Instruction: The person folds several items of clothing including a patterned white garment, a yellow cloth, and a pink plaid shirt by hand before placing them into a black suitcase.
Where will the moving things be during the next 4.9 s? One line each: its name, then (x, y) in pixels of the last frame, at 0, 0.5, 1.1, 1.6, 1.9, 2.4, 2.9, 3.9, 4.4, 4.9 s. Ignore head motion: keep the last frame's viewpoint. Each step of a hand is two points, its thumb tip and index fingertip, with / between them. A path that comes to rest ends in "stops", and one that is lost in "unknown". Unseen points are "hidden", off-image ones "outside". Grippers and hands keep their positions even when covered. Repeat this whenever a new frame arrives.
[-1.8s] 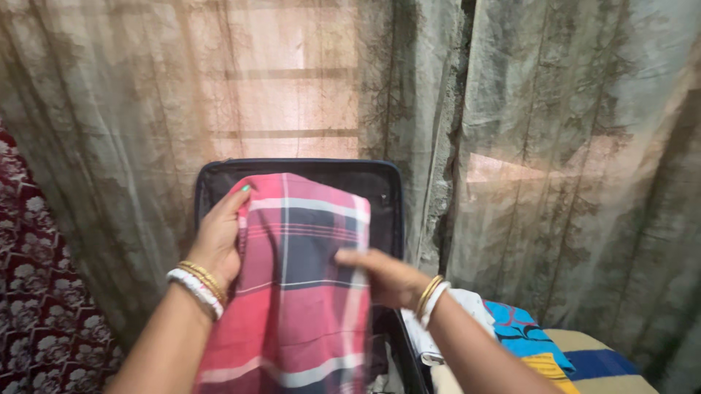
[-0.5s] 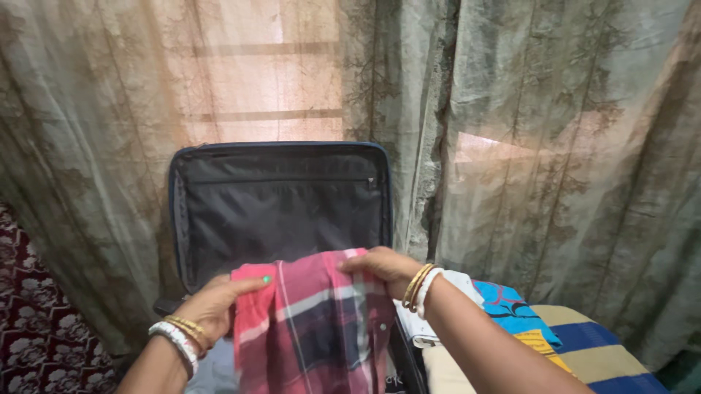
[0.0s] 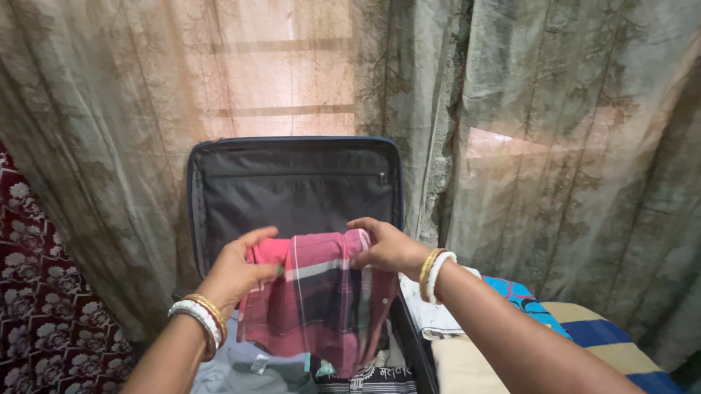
pink plaid shirt: (315, 295) (319, 297) (346, 265) (337, 257) (338, 248) (333, 264) (397, 255) (462, 263) (469, 219) (509, 270)
left hand: (278, 268)/(276, 233) (276, 247)/(267, 233) (317, 227)/(334, 228) (320, 201)/(342, 210) (329, 207)/(341, 217) (310, 215)/(326, 225) (338, 201)/(360, 208) (425, 247)/(423, 231) (485, 219)/(500, 234) (522, 262)/(517, 262)
right hand: (353, 266)/(350, 228) (349, 244)/(357, 247) (341, 208)/(335, 219) (342, 223)/(340, 209) (346, 231)/(331, 218) (362, 241)/(359, 213) (437, 204)/(427, 205) (507, 261)/(510, 238) (508, 249)/(507, 230) (531, 259)/(533, 255)

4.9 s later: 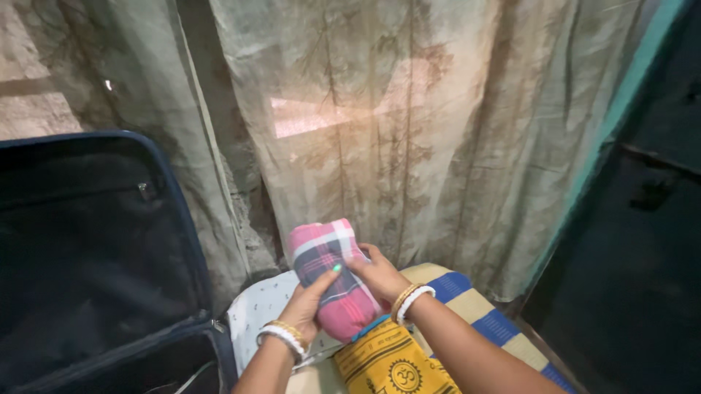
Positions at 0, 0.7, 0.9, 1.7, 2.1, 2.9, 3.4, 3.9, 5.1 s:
pink plaid shirt: (332, 276) (355, 280) (354, 282) (355, 314) stops
left hand: (334, 271)/(335, 265) (361, 329)/(346, 297) (363, 332)/(347, 299) (207, 387)/(194, 357) outside outside unknown
right hand: (348, 260)/(355, 248) (358, 310)/(357, 280) (358, 313)/(357, 283) (248, 347)/(240, 304) outside outside unknown

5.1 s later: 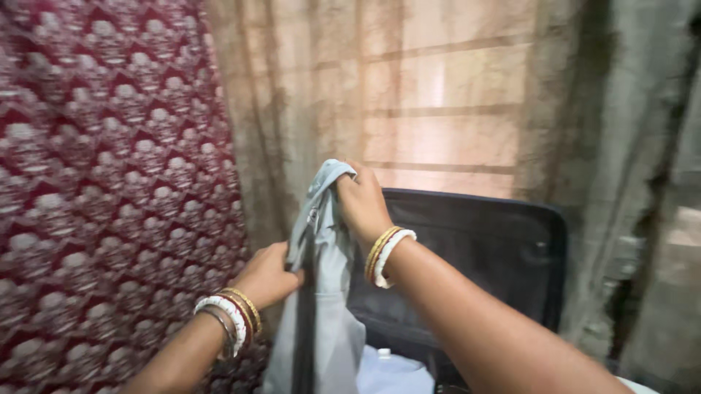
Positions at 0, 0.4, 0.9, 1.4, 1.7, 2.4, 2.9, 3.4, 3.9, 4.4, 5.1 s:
light gray T-shirt: (318, 290) (383, 245) (441, 260) (449, 273) (454, 283) (436, 275) (426, 281) (425, 283) (410, 284) (365, 265) (276, 302)
left hand: (300, 273)/(298, 260) (363, 197)/(373, 187) (417, 197)/(425, 186) (424, 205)/(427, 207) (429, 223)/(435, 218) (412, 231)/(417, 230) (420, 214)/(426, 200) (419, 213)/(425, 206) (396, 210)/(401, 201) (347, 174)/(349, 162) (223, 230)/(234, 228)
right hand: (339, 171)/(329, 166) (427, 147)/(411, 158) (478, 172)/(463, 182) (488, 196)/(473, 203) (478, 200)/(460, 206) (448, 195)/(439, 200) (416, 246)/(413, 242) (417, 238)/(417, 235) (411, 238)/(410, 247) (360, 207)/(352, 194) (304, 219)/(299, 225)

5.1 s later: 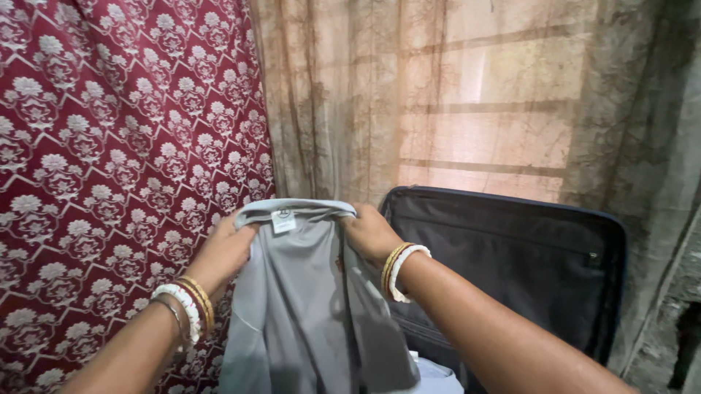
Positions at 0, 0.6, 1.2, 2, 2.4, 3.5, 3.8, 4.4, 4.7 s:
light gray T-shirt: (307, 301) (308, 296) (312, 296) (310, 305) (309, 310) (326, 292) (331, 283) (349, 292) (366, 282)
left hand: (260, 225)/(270, 223) (287, 239)/(287, 250) (294, 273)/(291, 250) (287, 291)/(288, 257) (288, 295)/(287, 264) (287, 255)/(292, 253) (278, 228)/(289, 222) (291, 256)/(280, 260) (305, 225)/(319, 226)
right hand: (338, 219)/(334, 224) (319, 247)/(331, 250) (308, 249)/(307, 247) (307, 278)/(304, 269) (305, 281)/(300, 268) (348, 237)/(343, 235) (369, 208)/(361, 204) (418, 207)/(428, 225) (416, 203)/(400, 210)

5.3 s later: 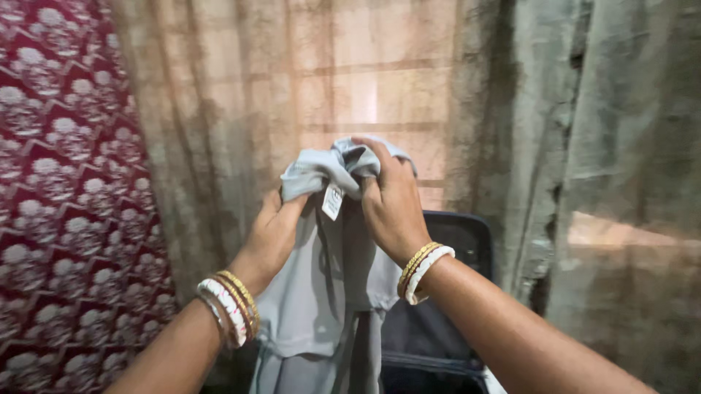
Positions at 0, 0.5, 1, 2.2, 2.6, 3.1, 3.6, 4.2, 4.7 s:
light gray T-shirt: (326, 268) (410, 277) (437, 286) (483, 271) (466, 263) (479, 265) (489, 258) (457, 245) (409, 143)
left hand: (307, 185)/(323, 174) (363, 201)/(370, 195) (378, 214)/(386, 215) (451, 187)/(440, 188) (487, 185)/(487, 182) (463, 188)/(461, 182) (466, 245)/(457, 231) (385, 224)/(392, 223) (323, 70)/(332, 58)
right hand: (372, 177)/(359, 140) (458, 198)/(453, 192) (506, 207)/(497, 213) (540, 199)/(542, 205) (502, 179)/(493, 180) (474, 188)/(468, 185) (489, 155)/(484, 154) (498, 152)/(499, 159) (492, 67)/(495, 44)

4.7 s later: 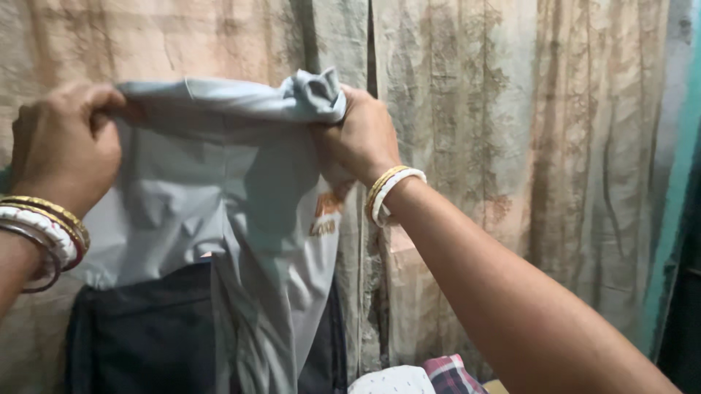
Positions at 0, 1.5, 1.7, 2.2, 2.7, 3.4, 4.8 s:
light gray T-shirt: (241, 202) outside outside outside (249, 390) (245, 383) outside
left hand: (104, 114)/(118, 100) (166, 382)/(203, 369) outside/(215, 392) outside (187, 344)/(204, 316) (186, 322)/(192, 306) outside
right hand: (317, 124)/(316, 102) (275, 385)/outside outside (297, 390)/(287, 379) (316, 283)/(303, 291) (302, 277)/(288, 283) outside

